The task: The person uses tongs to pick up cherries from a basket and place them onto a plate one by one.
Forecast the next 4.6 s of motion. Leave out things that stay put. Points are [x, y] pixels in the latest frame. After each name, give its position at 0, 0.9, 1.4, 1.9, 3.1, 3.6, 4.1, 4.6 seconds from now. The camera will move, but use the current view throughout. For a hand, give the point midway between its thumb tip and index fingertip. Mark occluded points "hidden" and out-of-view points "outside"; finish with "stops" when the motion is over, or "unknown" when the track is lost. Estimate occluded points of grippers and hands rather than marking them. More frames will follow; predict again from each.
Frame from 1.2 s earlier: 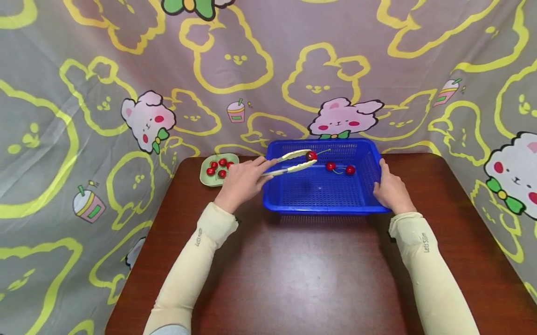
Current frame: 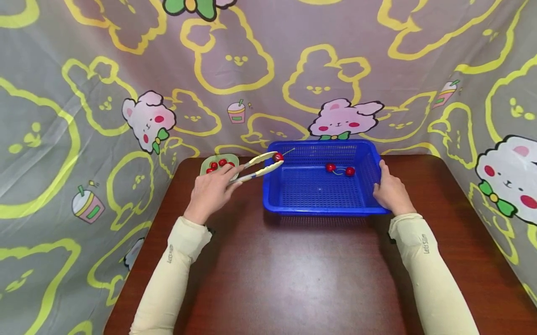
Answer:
cream-tipped metal tongs: [253, 169] [227, 171] [216, 174] [212, 176] [212, 174] [241, 166] [286, 164] [298, 168]
red cherry: [279, 157] [251, 156] [238, 158] [232, 165] [230, 172] stops
left hand: [242, 176] [217, 177] [208, 178] [203, 183] [205, 179] [236, 167] [279, 166] [295, 168]

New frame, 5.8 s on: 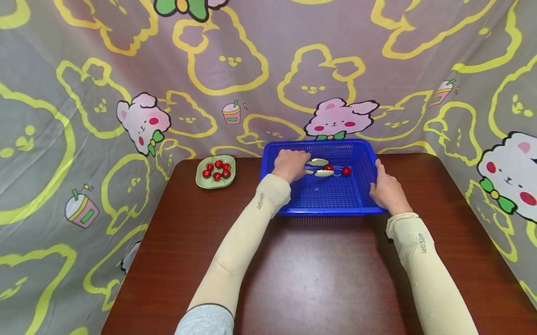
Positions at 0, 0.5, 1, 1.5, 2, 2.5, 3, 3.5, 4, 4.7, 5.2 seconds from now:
cream-tipped metal tongs: [308, 167] [308, 166] [307, 163] [297, 161] [290, 164] [270, 165] [251, 168] [230, 172] [209, 178] [194, 188] [192, 190]
red cherry: [329, 168] [331, 167] [332, 161] [324, 154] [319, 155] [298, 151] [277, 153] [255, 154] [232, 160] [214, 173] [209, 176]
left hand: [307, 166] [308, 164] [305, 162] [293, 162] [284, 167] [261, 169] [242, 174] [221, 179] [200, 186] [183, 197] [179, 200]

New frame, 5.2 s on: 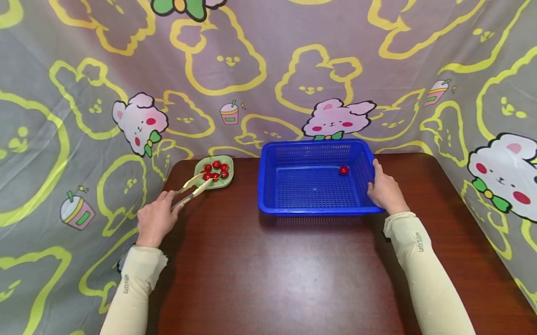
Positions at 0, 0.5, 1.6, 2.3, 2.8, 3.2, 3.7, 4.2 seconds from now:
cream-tipped metal tongs: [190, 191] [189, 190] [219, 175] [272, 169] [295, 165] [310, 165] [324, 167] [326, 168]
left hand: [177, 200] [177, 200] [213, 179] [267, 170] [295, 165] [308, 165] [322, 165] [320, 166]

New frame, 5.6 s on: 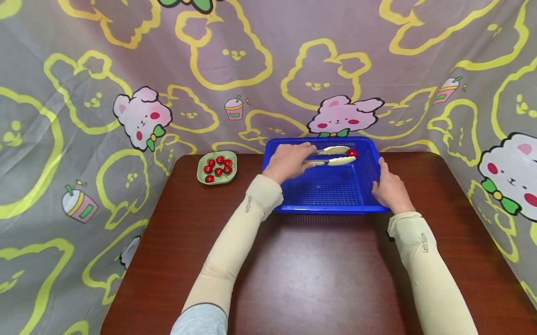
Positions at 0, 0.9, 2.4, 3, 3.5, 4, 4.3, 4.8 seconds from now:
cream-tipped metal tongs: [323, 157] [315, 166] [262, 174] [247, 176] [232, 175] [219, 175] [212, 178] [205, 182]
red cherry: [352, 154] [349, 159] [292, 162] [277, 161] [259, 159] [243, 158] [235, 161] [226, 167]
left hand: [317, 159] [307, 168] [252, 180] [237, 182] [223, 182] [211, 183] [204, 186] [196, 190]

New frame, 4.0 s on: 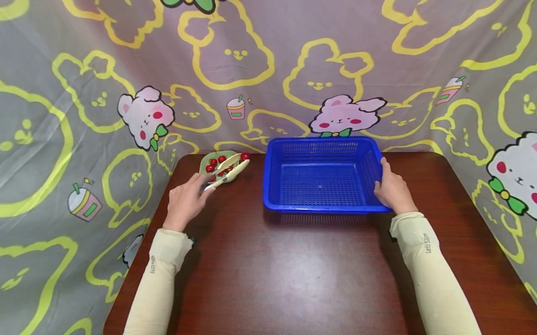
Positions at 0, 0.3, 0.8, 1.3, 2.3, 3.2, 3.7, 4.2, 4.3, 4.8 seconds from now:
cream-tipped metal tongs: [221, 175] [214, 177] [207, 182] [206, 183] [205, 181] [212, 187] [223, 199] [227, 205] stops
red cherry: [245, 157] [236, 161] [228, 167] [225, 170] [221, 171] stops
left hand: [213, 182] [206, 185] [198, 190] [195, 191] [193, 189] [205, 192] [215, 202] [220, 208] stops

